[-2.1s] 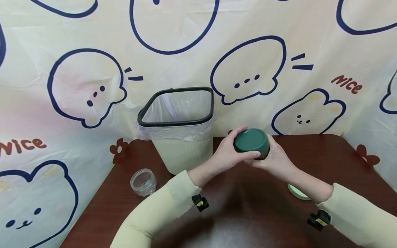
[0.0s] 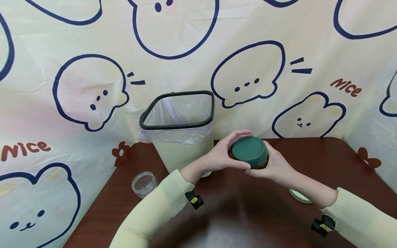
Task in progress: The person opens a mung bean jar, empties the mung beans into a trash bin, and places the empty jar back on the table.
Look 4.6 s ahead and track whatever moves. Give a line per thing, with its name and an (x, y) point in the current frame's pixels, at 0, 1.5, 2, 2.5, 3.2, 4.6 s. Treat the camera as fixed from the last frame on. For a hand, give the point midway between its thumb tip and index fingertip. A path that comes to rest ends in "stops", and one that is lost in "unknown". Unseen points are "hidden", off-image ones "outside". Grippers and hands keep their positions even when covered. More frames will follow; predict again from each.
left hand: (246, 149) (245, 147) (240, 151) (242, 149) (238, 152) (243, 147)

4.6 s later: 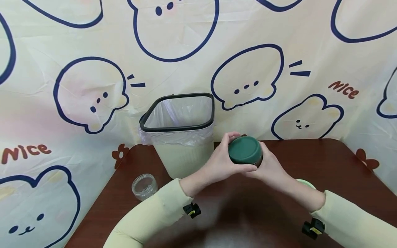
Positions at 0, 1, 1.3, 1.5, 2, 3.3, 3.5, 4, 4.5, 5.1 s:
clear mung bean jar: (251, 159) (246, 166) (248, 161) (248, 161) (248, 164) (248, 163) (248, 161) (249, 160) (249, 164) (250, 159)
dark green jar lid: (244, 150) (239, 156) (241, 151) (242, 151) (241, 154) (241, 153) (241, 152) (243, 152) (242, 154) (238, 146)
left hand: (243, 149) (233, 152) (238, 149) (239, 151) (240, 153) (239, 153) (240, 152) (241, 152) (238, 152) (234, 145)
right hand: (242, 157) (235, 161) (237, 157) (238, 158) (237, 160) (237, 160) (238, 158) stops

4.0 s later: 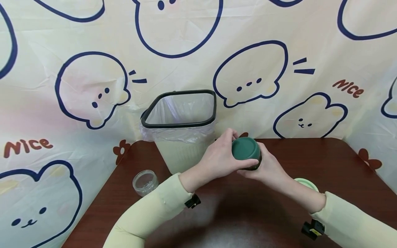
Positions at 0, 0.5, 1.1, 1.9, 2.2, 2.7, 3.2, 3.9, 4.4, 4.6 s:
clear mung bean jar: (251, 158) (251, 162) (252, 157) (254, 155) (252, 155) (252, 155) (252, 154) (252, 153) (252, 151) (252, 150)
dark green jar lid: (245, 150) (245, 152) (240, 143) (217, 181) (213, 195) (209, 199) (208, 200) stops
left hand: (243, 149) (240, 150) (237, 143) (215, 181) (211, 196) (207, 199) (206, 200) (202, 168) (177, 118) (164, 108)
right hand: (240, 156) (241, 157) (243, 156) (248, 155) (247, 155) unknown

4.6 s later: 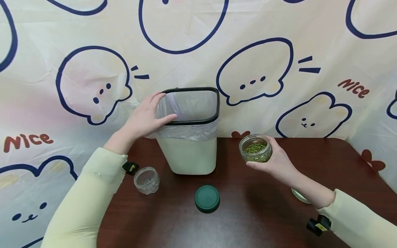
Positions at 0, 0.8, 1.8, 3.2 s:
clear mung bean jar: (256, 149) (253, 133) (216, 76) (199, 74)
right hand: (249, 149) (246, 132) (211, 76) (193, 74)

